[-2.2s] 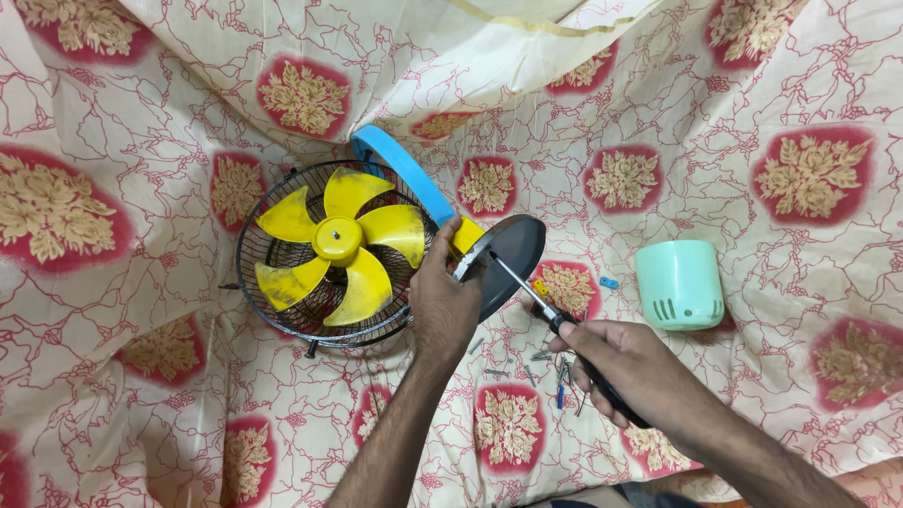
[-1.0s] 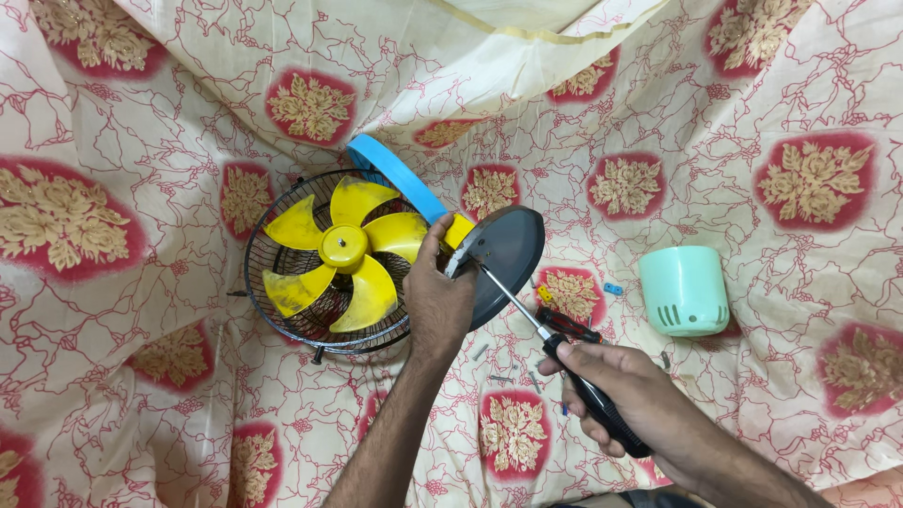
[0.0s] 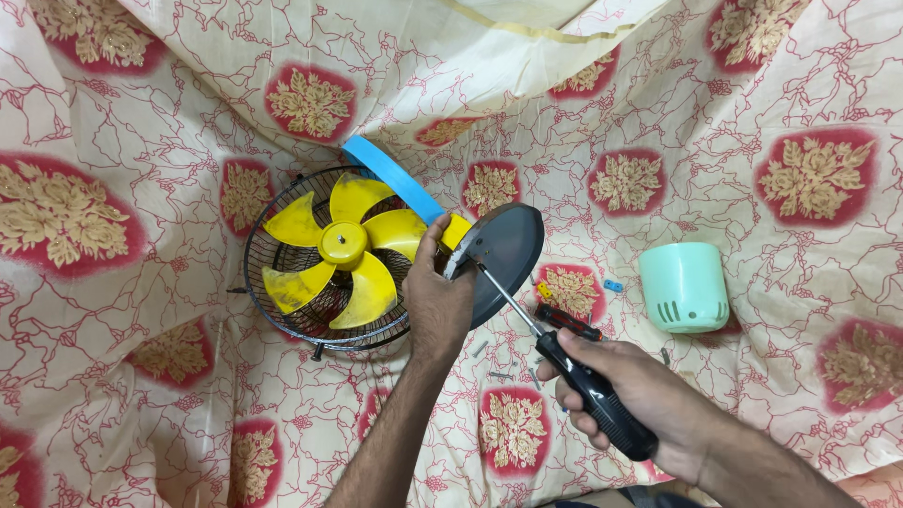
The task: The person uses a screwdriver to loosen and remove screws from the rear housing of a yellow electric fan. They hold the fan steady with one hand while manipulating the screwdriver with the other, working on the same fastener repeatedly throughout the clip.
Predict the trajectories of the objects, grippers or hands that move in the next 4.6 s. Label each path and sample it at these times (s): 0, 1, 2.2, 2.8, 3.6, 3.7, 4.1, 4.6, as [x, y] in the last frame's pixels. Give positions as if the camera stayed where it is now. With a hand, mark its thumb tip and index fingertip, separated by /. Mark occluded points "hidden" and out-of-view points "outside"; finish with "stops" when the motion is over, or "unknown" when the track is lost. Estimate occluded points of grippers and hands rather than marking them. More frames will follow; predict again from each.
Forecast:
right hand: [567, 333]/[553, 378] [558, 331]/[547, 368] [551, 344]/[553, 370] [565, 327]/[550, 372] [552, 346]/[562, 368] [556, 333]/[549, 370] [552, 345]/[560, 363] [551, 347]/[560, 366]

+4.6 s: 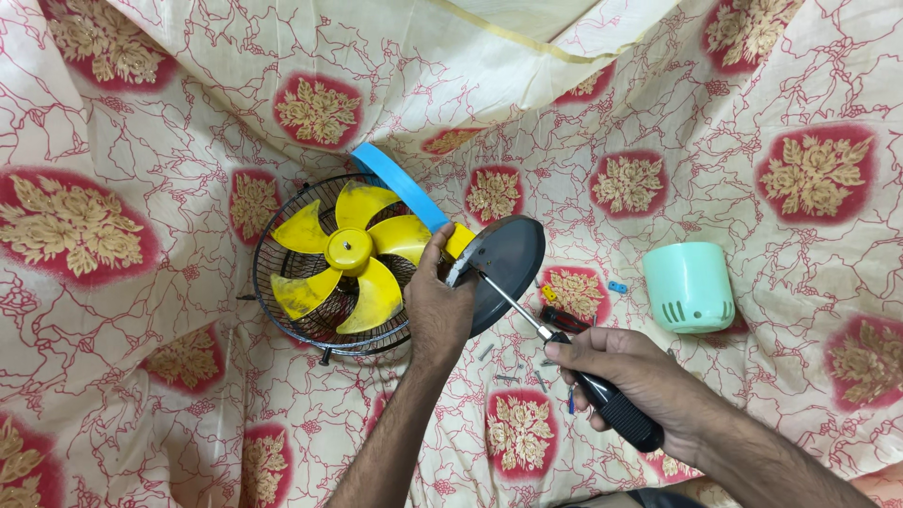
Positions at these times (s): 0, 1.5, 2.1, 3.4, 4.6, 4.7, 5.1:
right hand: [554, 348]/[562, 367] [563, 344]/[568, 370] [557, 353]/[559, 365] [568, 329]/[548, 368] stops

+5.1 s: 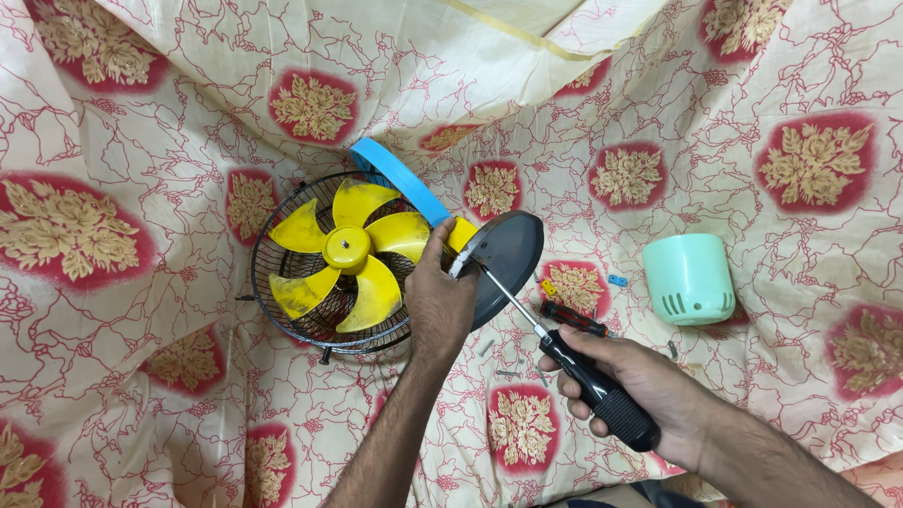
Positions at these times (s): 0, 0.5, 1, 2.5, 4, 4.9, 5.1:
large black-handled screwdriver: [560, 351] [561, 353] [562, 349] [598, 360] [564, 355] stops
left hand: [480, 261]/[451, 221] [480, 263]/[451, 222] [481, 263]/[451, 220] [475, 256]/[443, 212] [470, 266]/[442, 222] [463, 261]/[434, 213] [469, 257]/[439, 209]
right hand: [564, 326]/[548, 369] [565, 328]/[553, 368] [559, 337]/[557, 362] [592, 350]/[590, 381] [544, 353]/[545, 343] [494, 354]/[496, 350] [524, 340]/[518, 332]

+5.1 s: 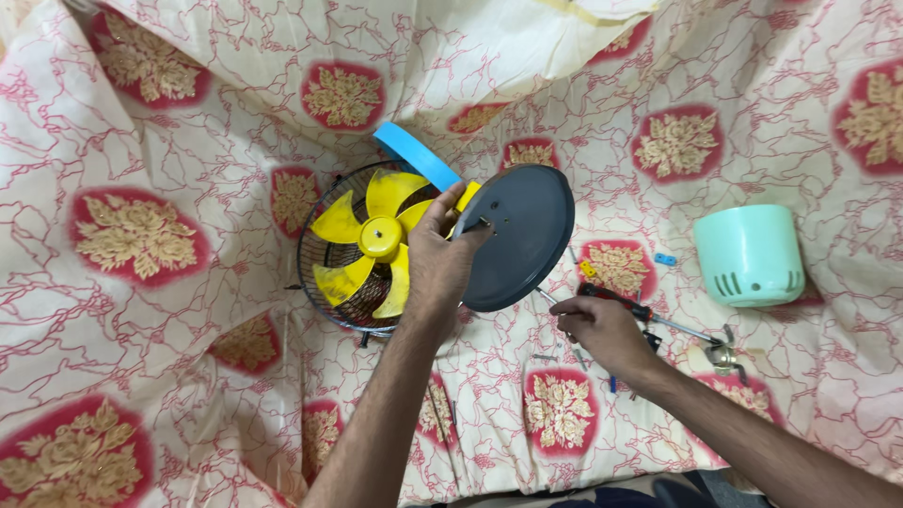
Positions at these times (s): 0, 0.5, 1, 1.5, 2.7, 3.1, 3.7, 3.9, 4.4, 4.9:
small metal screw: hidden [547, 216] [533, 217] [527, 226] [534, 235] [537, 237] [532, 237] [532, 238] [530, 242] [529, 245]
left hand: [489, 231]/[462, 183] [505, 216]/[474, 176] [504, 222]/[471, 180] [504, 226]/[475, 184] [508, 233]/[482, 190] [507, 234]/[480, 192] [510, 237]/[483, 194] stops
right hand: [558, 317]/[553, 309] [560, 227]/[561, 217] [539, 225]/[542, 221] [535, 237]/[544, 239] [537, 246]/[533, 255] [541, 260]/[552, 238] [540, 239]/[543, 260] [547, 234]/[538, 264] [541, 237]/[536, 263] [541, 255]/[551, 268]

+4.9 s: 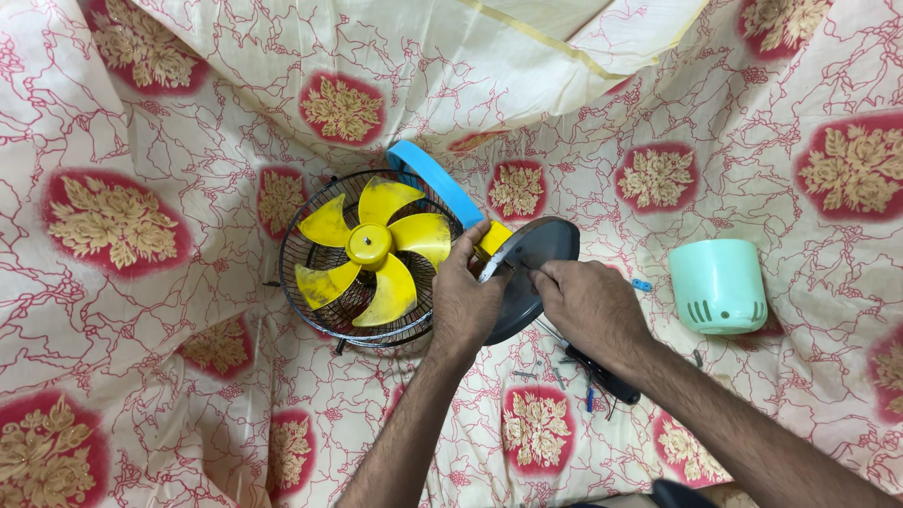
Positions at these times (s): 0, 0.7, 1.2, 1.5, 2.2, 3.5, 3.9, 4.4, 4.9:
large black-handled screwdriver: [578, 354] [578, 354] [578, 354] [578, 354] hidden [584, 356] [601, 354] [606, 396] [605, 390]
small metal screw: [526, 270] [524, 273] [521, 278] [523, 275] [524, 279] hidden hidden [532, 327] [532, 325]
left hand: [514, 265]/[485, 221] [512, 270]/[485, 223] [511, 274]/[484, 228] [512, 273]/[485, 227] [509, 281]/[487, 232] [500, 329]/[492, 266] [509, 323]/[493, 266] stops
right hand: [538, 280]/[546, 293] [535, 285]/[543, 299] [534, 283]/[541, 308] [536, 282]/[543, 308] [536, 295]/[548, 308] [585, 378]/[595, 352] [595, 366]/[607, 373] [596, 407]/[608, 433] [594, 400]/[606, 423]

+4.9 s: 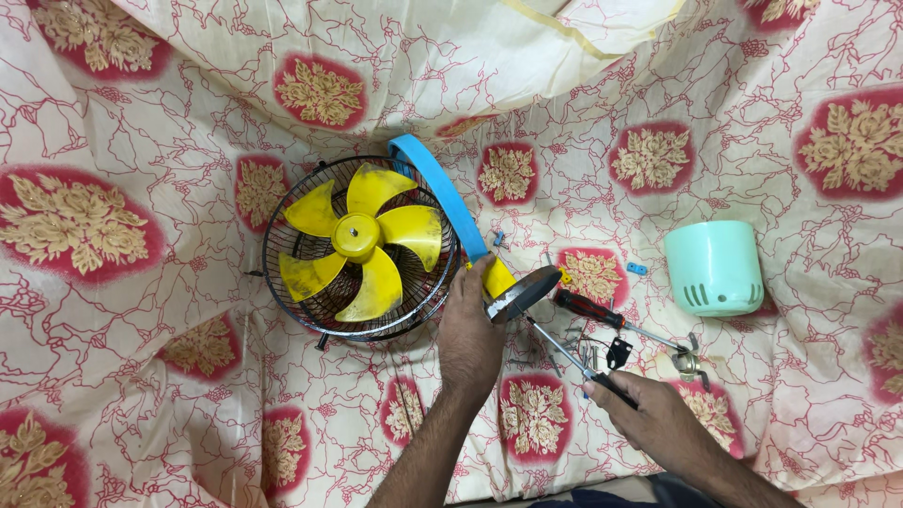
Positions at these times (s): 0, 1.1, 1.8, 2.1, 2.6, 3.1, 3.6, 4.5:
large black-handled screwdriver: [602, 381] [595, 393] [597, 395] [587, 396] [591, 390] [597, 385] [615, 346] [616, 350]
small metal screw: [526, 316] [523, 315] [525, 317] [523, 316] [523, 313] [525, 313] [521, 262] [518, 268]
left hand: [504, 312]/[485, 257] [505, 313]/[485, 256] [504, 314]/[485, 257] [504, 312]/[485, 257] [505, 306]/[484, 255] [509, 306]/[486, 255] [507, 254]/[473, 213] [506, 259]/[471, 217]
right hand: [591, 391]/[603, 413] [589, 385]/[591, 406] [585, 388]/[593, 405] [588, 385]/[591, 410] [582, 388]/[590, 403] [582, 392]/[593, 395] [626, 331]/[597, 368] [596, 348]/[613, 361]

